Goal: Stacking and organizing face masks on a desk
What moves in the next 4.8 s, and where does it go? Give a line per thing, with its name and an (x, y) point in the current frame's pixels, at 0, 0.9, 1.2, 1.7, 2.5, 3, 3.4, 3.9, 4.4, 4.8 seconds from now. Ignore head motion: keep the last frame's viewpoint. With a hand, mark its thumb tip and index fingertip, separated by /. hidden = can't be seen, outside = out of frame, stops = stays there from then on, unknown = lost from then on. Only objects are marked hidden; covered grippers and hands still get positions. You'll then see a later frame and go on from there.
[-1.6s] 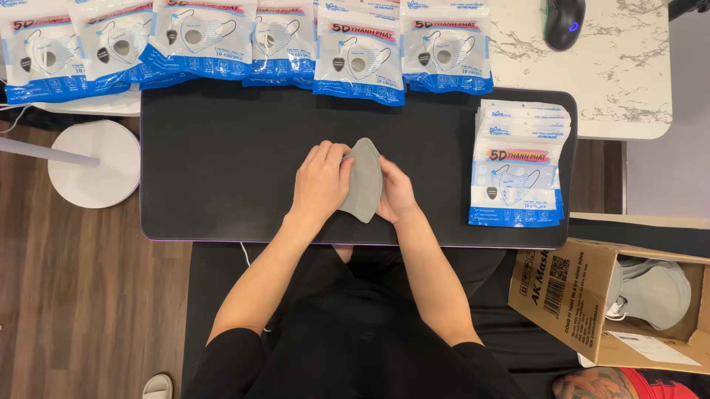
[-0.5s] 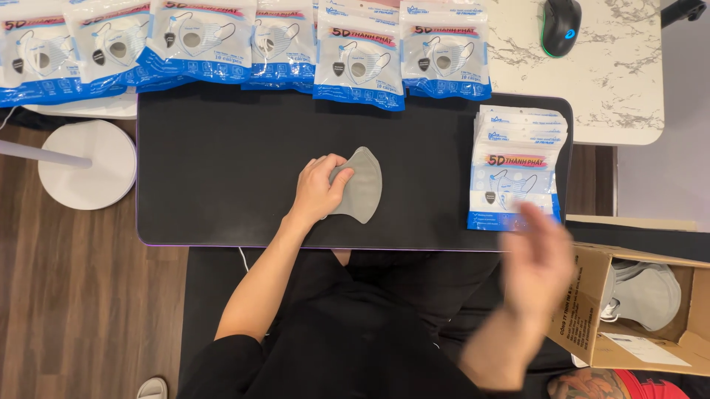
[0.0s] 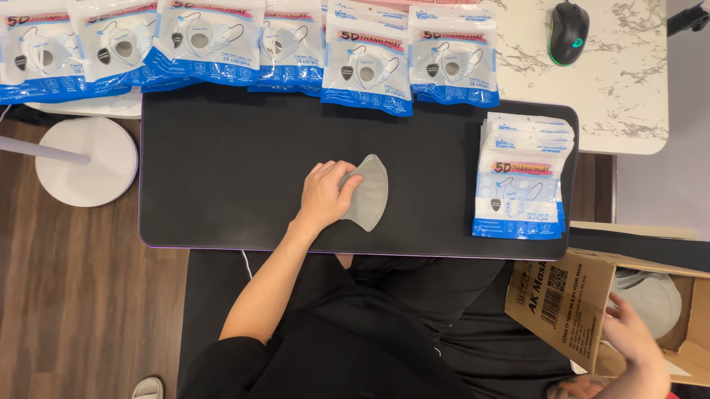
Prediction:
small stack of gray face masks: (365, 194) (366, 194) (367, 193) (367, 192) (364, 193) (365, 193) (364, 190) (373, 178) (364, 193) (357, 199)
large stack of gray face masks: (650, 301) (649, 298) (646, 297) (644, 296) (639, 298) (649, 304) (526, 263) (217, 161) (219, 173) (219, 173)
right hand: (591, 310)/(611, 293) (620, 297)/(631, 292) (643, 295)/(689, 305) (635, 294)/(681, 300) (623, 297)/(666, 312) (632, 300)/(689, 303) unknown

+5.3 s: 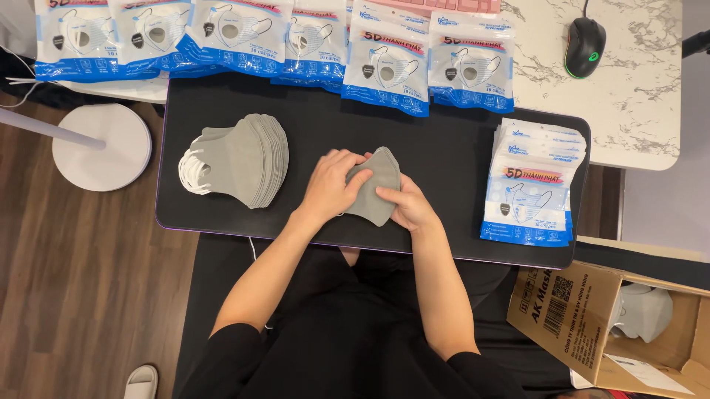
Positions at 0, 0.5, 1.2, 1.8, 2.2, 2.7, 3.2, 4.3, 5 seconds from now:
small stack of gray face masks: (372, 186) (370, 186) (372, 187) (382, 189) (381, 187) (372, 184) (373, 182) hidden (397, 196)
gray face mask: hidden (240, 156) (265, 173) (384, 187) hidden hidden hidden hidden hidden
blue and white mask pouch: (528, 197) (528, 197) (528, 197) (528, 197) (528, 197) (529, 198) (514, 198) (361, 161) (347, 160)
left hand: (370, 170)/(366, 163) (240, 138)/(238, 118) (249, 146)/(244, 144) (380, 165)/(382, 154) (381, 161)/(381, 151) (496, 194)/(475, 180) (497, 179)/(480, 180) (411, 187)/(399, 171) (374, 197)/(379, 188)
right hand: (376, 188)/(366, 165) (380, 184)/(371, 165) (380, 183)/(371, 165) (407, 159)/(379, 157) (379, 186)/(375, 169) (374, 183)/(374, 168) (376, 183)/(376, 166) (379, 181)/(385, 174) (387, 191)/(388, 187)

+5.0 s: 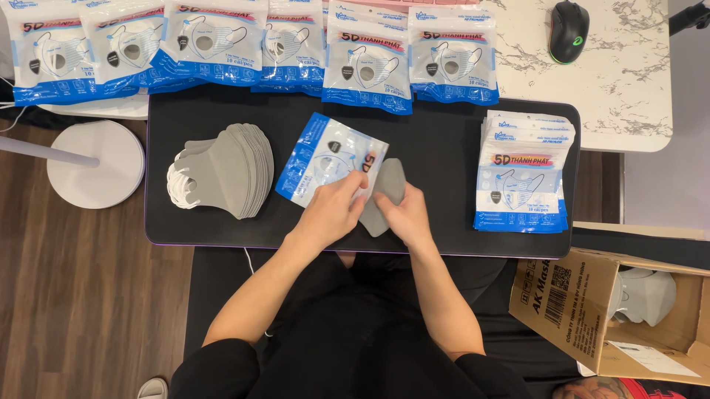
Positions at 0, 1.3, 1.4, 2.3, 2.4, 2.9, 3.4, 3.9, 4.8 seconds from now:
small stack of gray face masks: (384, 197) (386, 204) (392, 203) (389, 187) (388, 181) (383, 181) (371, 187) hidden hidden
blue and white mask pouch: (332, 164) (354, 158) (348, 165) (380, 174) (386, 175) (381, 177) (372, 182) (388, 189) (376, 214)
left hand: (361, 200)/(364, 191) (377, 206)/(374, 192) (376, 213)/(378, 194) (385, 226)/(402, 204) (386, 231)/(407, 209) (386, 223)/(401, 203) (393, 224)/(402, 202) (367, 241)/(379, 205) (330, 214)/(328, 214)
right hand: (373, 193)/(374, 189) (384, 206)/(386, 196) (392, 201)/(392, 193) (381, 203)/(411, 183) (381, 203)/(411, 182) (399, 202)/(418, 185) (387, 200)/(411, 176) (391, 207)/(414, 181) (425, 219)/(425, 220)

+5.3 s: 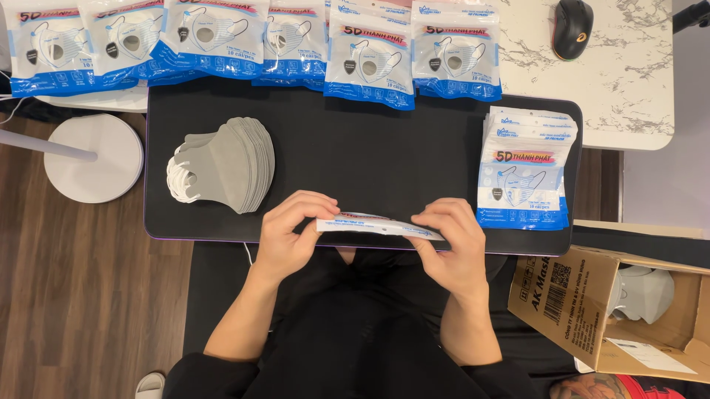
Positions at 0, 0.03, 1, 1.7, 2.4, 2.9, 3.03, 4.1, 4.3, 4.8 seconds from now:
blue and white mask pouch: (377, 224) (377, 224) (370, 230) (370, 234) (372, 242) (371, 244) (354, 191) (308, 49) stops
left hand: (331, 216)/(333, 221) (333, 217)/(334, 222) (349, 230)/(350, 233) (353, 235)/(354, 238) (359, 240)/(361, 244) (360, 242)/(355, 227) (345, 213)/(338, 206) (310, 227)/(303, 213) (290, 220)/(282, 209) (220, 177)/(212, 176)
right hand: (405, 226)/(413, 223) (404, 227)/(410, 226) (393, 232)/(398, 235) (386, 232)/(388, 236) (376, 233)/(372, 237) (373, 239)/(379, 226) (353, 256)/(381, 216) (301, 78)/(292, 101) (302, 70)/(288, 103) (339, 94)/(344, 113)

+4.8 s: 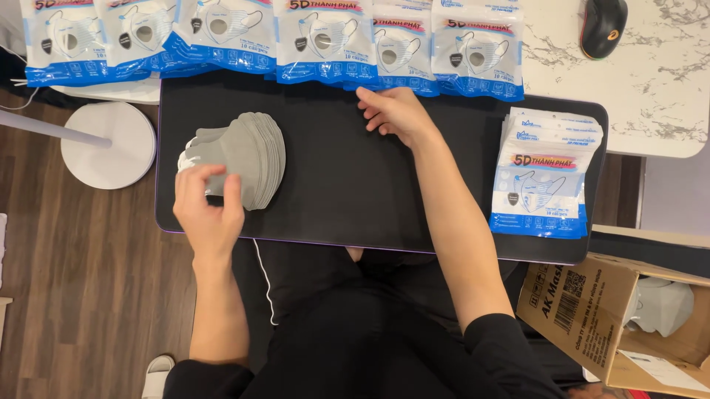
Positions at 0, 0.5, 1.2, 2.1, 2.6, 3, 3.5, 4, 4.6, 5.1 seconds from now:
gray face mask: hidden (237, 158) (241, 159) (383, 196) (386, 191) (385, 187) (383, 190) (382, 189) (380, 190) hidden
gray face mask: hidden hidden hidden hidden hidden hidden (239, 158) (242, 160) (271, 184) (384, 191)
left hand: (232, 172)/(224, 171) (237, 150)/(220, 133) (237, 158)/(231, 159) (381, 171)/(376, 160) (246, 145)/(241, 140) (234, 145)/(233, 130) (231, 151)/(220, 128) (233, 150)/(223, 139) (262, 170)/(257, 163) (379, 173)/(379, 161)
right hand: (355, 88)/(359, 107) (355, 104)/(355, 117) (402, 173)/(368, 183) (392, 183)/(376, 169) (417, 163)/(370, 162) (419, 160)/(371, 157) (417, 164)/(370, 158) (390, 183)/(371, 162) (388, 183)/(369, 164) (408, 168)/(379, 163)

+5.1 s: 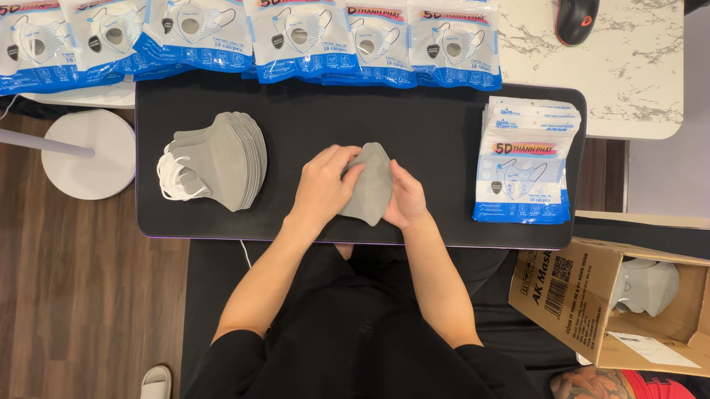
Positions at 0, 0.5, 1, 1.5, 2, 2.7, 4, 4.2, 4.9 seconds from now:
gray face mask: (367, 184) (365, 186) (366, 189) (367, 191) (361, 185) (359, 187) (360, 187) (376, 167) hidden
gray face mask: hidden hidden hidden hidden hidden (223, 158) (248, 175) (340, 198) (369, 187)
left hand: (360, 166)/(360, 154) (363, 163)/(358, 156) (363, 163)/(362, 159) (364, 164)/(362, 160) (307, 150)/(307, 144) (217, 144)/(210, 128) (235, 162)/(232, 161) (325, 175)/(325, 164) (359, 162)/(358, 157)
right hand: (390, 160)/(362, 157) (367, 183)/(358, 170) (369, 184)/(360, 170) (370, 185)/(361, 172) (366, 177)/(357, 166) (363, 179)/(351, 163) (362, 180)/(350, 165) (367, 182)/(358, 170) (370, 181)/(360, 168)

